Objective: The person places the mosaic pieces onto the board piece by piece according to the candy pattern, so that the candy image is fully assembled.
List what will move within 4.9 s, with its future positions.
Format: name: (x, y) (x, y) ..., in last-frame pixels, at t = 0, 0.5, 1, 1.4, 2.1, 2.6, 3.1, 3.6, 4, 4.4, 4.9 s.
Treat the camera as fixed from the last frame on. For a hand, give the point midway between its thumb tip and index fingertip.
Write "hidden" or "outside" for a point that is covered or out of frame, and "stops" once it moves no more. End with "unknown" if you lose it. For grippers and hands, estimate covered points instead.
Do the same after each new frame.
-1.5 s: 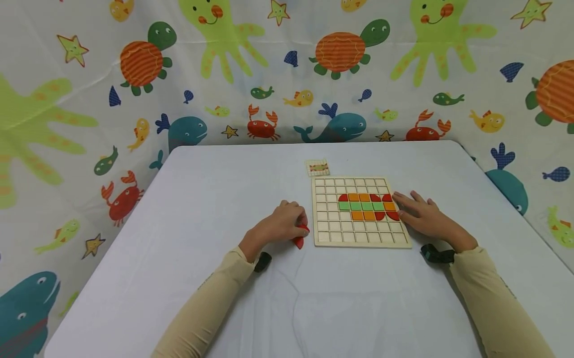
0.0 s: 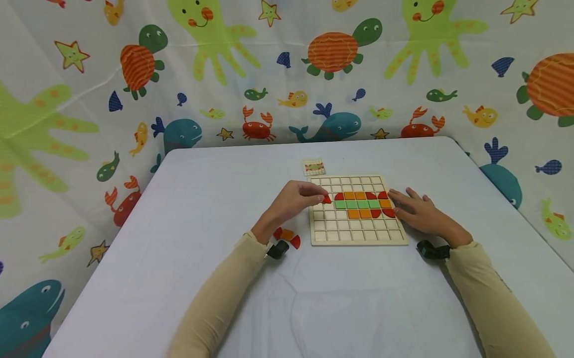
red quarter-circle mosaic tile: (326, 200) (336, 203) (338, 213) stops
left hand: (321, 196) (329, 201) (333, 209) (335, 211) (336, 212) (335, 213) (320, 191) (289, 210) (274, 236) (271, 236) (267, 229)

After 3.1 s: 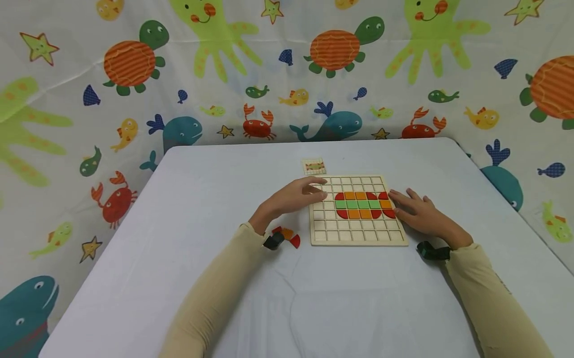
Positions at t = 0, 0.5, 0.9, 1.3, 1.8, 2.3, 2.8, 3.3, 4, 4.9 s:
red quarter-circle mosaic tile: (277, 231) (277, 231) (277, 231) (278, 231) (274, 223) (279, 208) (296, 193) (311, 187) (325, 194) (328, 197)
left hand: (322, 190) (290, 210) (275, 235) (272, 236) (267, 228) (273, 207) (290, 189) (305, 183) (320, 190) (324, 196)

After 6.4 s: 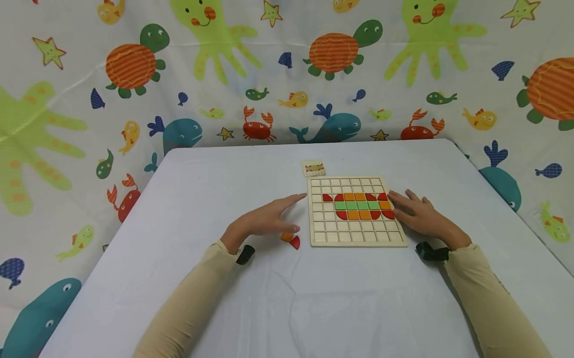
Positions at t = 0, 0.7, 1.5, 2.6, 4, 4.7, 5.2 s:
orange square mosaic tile: (287, 237) (288, 231) (293, 214) (321, 204) (328, 206) stops
left hand: (299, 212) (282, 233) (288, 213) (315, 201) (319, 201) (298, 231) (290, 245)

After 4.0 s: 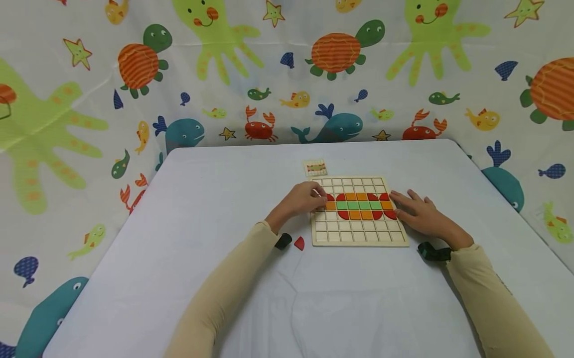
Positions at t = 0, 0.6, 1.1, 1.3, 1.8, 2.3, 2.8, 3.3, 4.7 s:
red quarter-circle mosaic tile: (300, 244) (300, 244) (299, 239) (299, 239) (297, 233) (314, 216) (329, 213) stops
left hand: (322, 200) (301, 231) (293, 245) (291, 243) (292, 239) (309, 216) (325, 212) (326, 214) (241, 186)

